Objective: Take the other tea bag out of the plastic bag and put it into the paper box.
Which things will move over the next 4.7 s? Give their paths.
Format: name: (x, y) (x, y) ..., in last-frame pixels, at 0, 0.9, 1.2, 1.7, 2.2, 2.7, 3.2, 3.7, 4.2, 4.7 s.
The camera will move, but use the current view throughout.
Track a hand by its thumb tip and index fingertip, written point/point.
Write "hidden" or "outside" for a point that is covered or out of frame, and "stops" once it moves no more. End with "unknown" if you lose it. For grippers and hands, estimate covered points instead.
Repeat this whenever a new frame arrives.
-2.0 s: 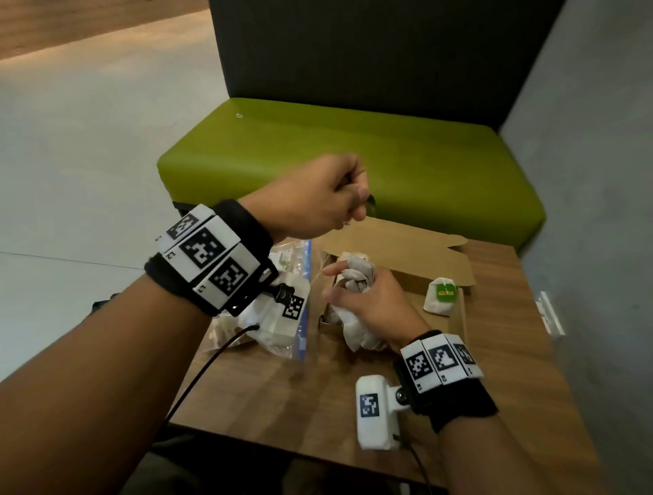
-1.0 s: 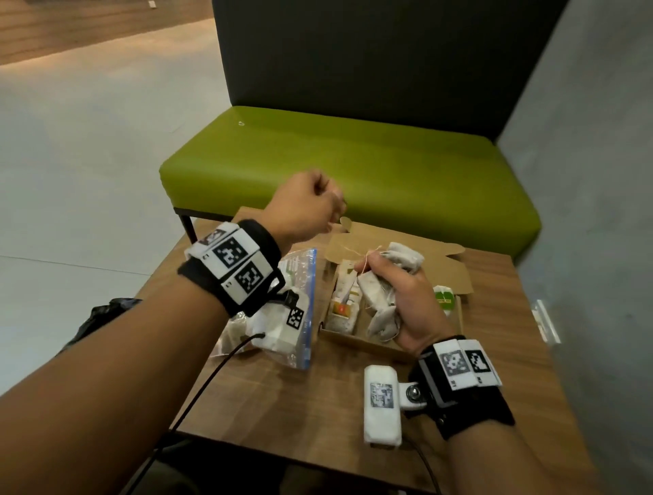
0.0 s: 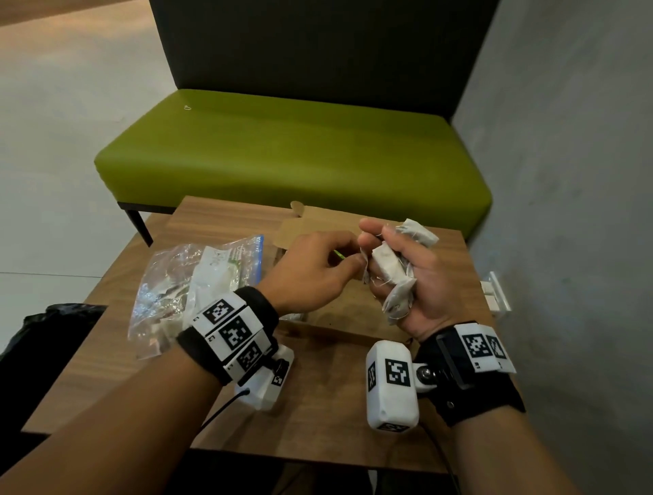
bunch of white tea bags: (398, 272) (394, 265) (378, 275) (361, 292) (375, 270) (376, 263) (376, 260) (377, 260) (377, 266) (358, 279)
white tea bag with green tag: (386, 261) (358, 250) (353, 234) (323, 212) (335, 254) (339, 257) (338, 263) (338, 269) (328, 267) (323, 236)
left hand: (364, 254)/(372, 254) (350, 248)/(363, 247) (348, 235)/(354, 240) (320, 215)/(320, 218) (332, 253)/(340, 258) (335, 256)/(346, 263) (344, 237)/(344, 249) (349, 244)/(350, 251) (339, 247)/(340, 255) (323, 217)/(323, 223)
right hand: (384, 228)/(362, 225) (372, 245)/(370, 216) (352, 247)/(361, 254) (334, 269)/(328, 271) (350, 244)/(348, 251) (352, 238)/(355, 249) (348, 235)/(351, 243) (351, 236)/(352, 245) (352, 241)/(354, 250) (331, 259)/(333, 260)

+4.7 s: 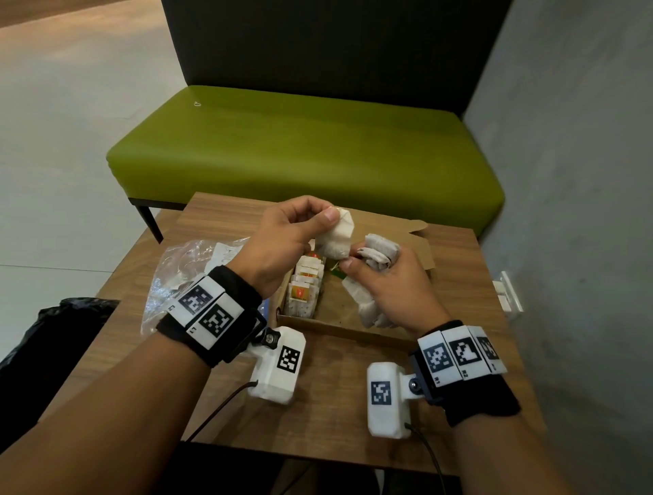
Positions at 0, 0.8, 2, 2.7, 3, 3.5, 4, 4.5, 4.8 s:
bunch of white tea bags: (370, 278) (375, 274) (388, 271) (427, 288) (458, 285) (437, 284) (423, 275) (431, 276) (428, 277)
open brown paper box: (349, 281) (349, 281) (349, 281) (349, 281) (349, 281) (349, 281) (349, 281) (349, 281) (345, 260)
white tea bag with green tag: (336, 234) (340, 229) (350, 249) (485, 274) (476, 289) (439, 290) (410, 285) (397, 274) (397, 274)
left hand: (335, 214)/(336, 220) (339, 210)/(337, 214) (362, 250)/(350, 239) (415, 256)/(415, 247) (410, 263)/(406, 257) (396, 290)/(396, 260) (393, 331)/(385, 307) (380, 330)/(374, 329) (382, 310)/(371, 309)
right hand: (343, 257)/(345, 258) (349, 250)/(358, 244) (362, 241)/(365, 237) (413, 246)/(385, 250) (445, 243)/(434, 254) (415, 276)/(415, 283) (412, 266)/(419, 271) (420, 259)/(427, 273) (419, 241)/(426, 249)

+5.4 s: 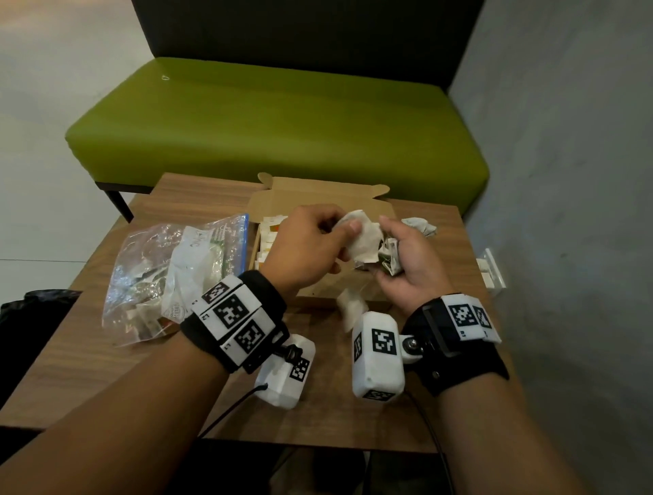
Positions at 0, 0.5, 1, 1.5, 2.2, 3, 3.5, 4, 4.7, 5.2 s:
bunch of white tea bags: (394, 253) (387, 250) (383, 250) (387, 244) (426, 258) (417, 265) (418, 259) (400, 262) (413, 262) (394, 249)
white tea bag: (361, 236) (340, 216) (331, 204) (354, 229) (370, 241) (378, 253) (369, 255) stops
white tea bag with green tag: (352, 307) (343, 332) (343, 332) (343, 332) (343, 332) (343, 332) (353, 334) (350, 327) (337, 190) (339, 195)
left hand: (357, 220)/(359, 231) (341, 221)/(334, 220) (330, 219)/(332, 210) (343, 225)/(345, 222) (351, 234)/(356, 238) (359, 251)/(355, 243) (374, 316)/(340, 307) (354, 324)/(340, 318) (335, 188)/(326, 172) (334, 183)/(346, 194)
right hand: (372, 218)/(360, 222) (390, 205)/(384, 231) (379, 206)/(365, 226) (354, 231)/(367, 243) (409, 232)/(411, 224) (398, 234)/(398, 232) (418, 209)/(404, 229) (397, 208)/(385, 230) (431, 207)/(419, 230) (365, 227)/(374, 228)

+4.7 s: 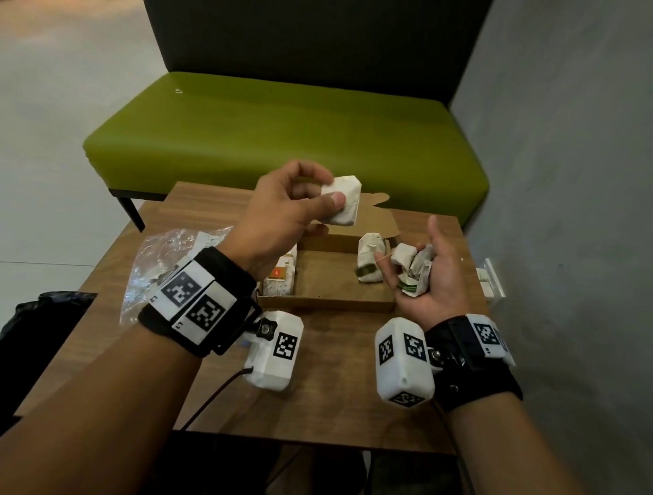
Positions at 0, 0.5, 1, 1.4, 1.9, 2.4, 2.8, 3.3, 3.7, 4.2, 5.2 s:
bunch of white tea bags: (413, 268) (395, 255) (373, 270) (388, 254) (354, 264) (362, 251) (371, 240) (378, 240) (395, 250) (421, 269) (411, 280)
white tea bag with green tag: (342, 200) (344, 204) (338, 207) (334, 245) (321, 192) (324, 229) (335, 258) (341, 251) (356, 243) (368, 271) (372, 261)
left hand: (341, 198)/(333, 183) (341, 193)/(351, 203) (333, 193)/(335, 207) (334, 231)/(336, 241) (312, 186)/(315, 192) (319, 216)/(324, 222) (335, 238)/(326, 254) (344, 237)/(341, 253) (360, 232)/(356, 248) (368, 268)/(367, 271) (374, 275)/(353, 258)
right hand: (431, 216)/(419, 238) (368, 234)/(377, 235) (342, 248)/(337, 249) (371, 220)/(364, 231) (324, 251)/(323, 260) (332, 248)/(334, 235) (341, 239)/(345, 229) (346, 230)/(348, 231) (366, 232)/(369, 227) (400, 241)/(406, 250) (384, 272)/(393, 271)

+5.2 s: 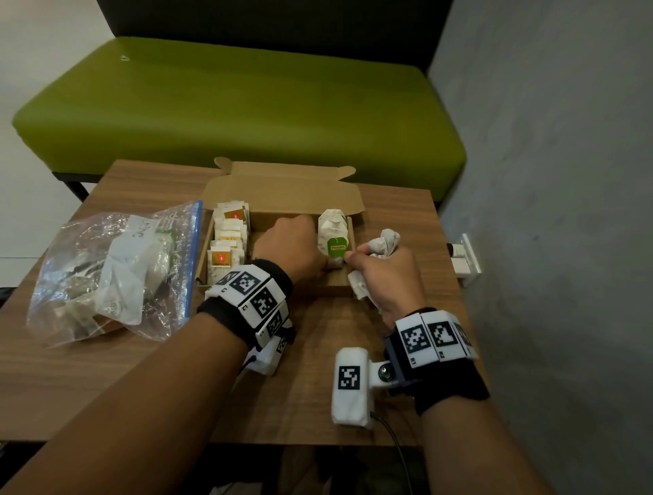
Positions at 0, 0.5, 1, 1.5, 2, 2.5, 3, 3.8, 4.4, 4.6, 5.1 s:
bunch of white tea bags: (373, 260) (387, 254) (364, 257) (357, 253) (351, 236) (345, 238) (333, 233) (339, 224) (329, 232) stops
white tea bag with green tag: (334, 241) (323, 251) stops
white tea bag with green tag: hidden hidden (334, 231) (316, 204) (309, 228) (306, 196) (293, 185) (294, 186) (279, 171) (266, 173) (284, 192)
left hand: (335, 257)/(313, 239) (344, 221)/(321, 226) (328, 229)/(327, 217) (299, 208)/(309, 199) (307, 220)/(313, 213) (293, 185)/(292, 192) (281, 177)/(281, 181) (280, 173)/(285, 187) (268, 166)/(263, 173) (254, 165)/(247, 174) (275, 164)/(272, 183)
right hand: (344, 253)/(354, 252) (378, 209)/(374, 230) (345, 215)/(331, 219) (330, 212)/(327, 219) (303, 222)/(314, 219) (307, 234)/(305, 214) (285, 222)/(294, 199) (307, 201)/(307, 204) (292, 220)/(296, 225) (289, 223)/(290, 226) (286, 225)/(296, 225)

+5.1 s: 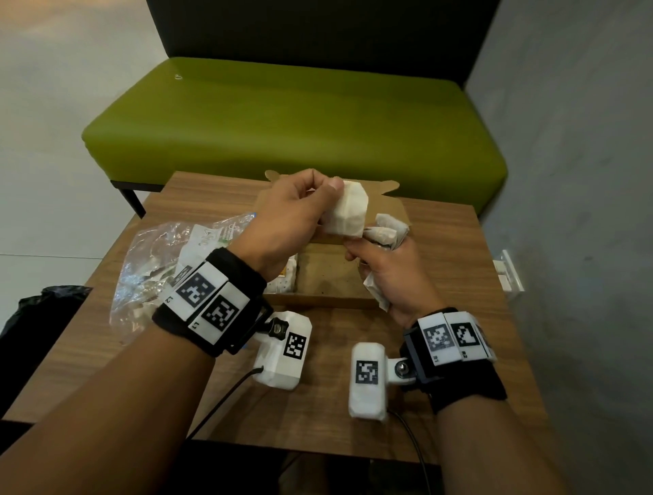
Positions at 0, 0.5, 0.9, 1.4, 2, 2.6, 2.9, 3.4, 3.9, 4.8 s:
bunch of white tea bags: (382, 249) (397, 246) (399, 247) (402, 237) (408, 235) (439, 248) (442, 255) (434, 258) (418, 250) (401, 254)
white tea bag with green tag: (346, 208) (342, 243) (334, 248) (338, 252) (354, 241) (375, 268) (382, 278) (381, 267) (379, 266) (373, 263)
white tea bag: hidden hidden hidden hidden hidden hidden hidden hidden (403, 275) (355, 206)
left hand: (338, 182)/(336, 200) (354, 222)/(343, 227) (347, 226)/(336, 225) (344, 216)/(351, 222) (359, 211)/(368, 215) (378, 255)/(377, 252) (382, 264)/(379, 260) (377, 249)/(372, 244) (416, 270)/(404, 253) (344, 218)/(339, 206)
right hand: (343, 239)/(354, 239) (365, 224)/(368, 224) (363, 227)/(360, 228) (358, 228)/(362, 226) (366, 222)/(376, 218) (406, 226)/(406, 240) (409, 237)/(411, 247) (403, 234)/(399, 246) (428, 210)/(403, 224) (401, 199)/(391, 228)

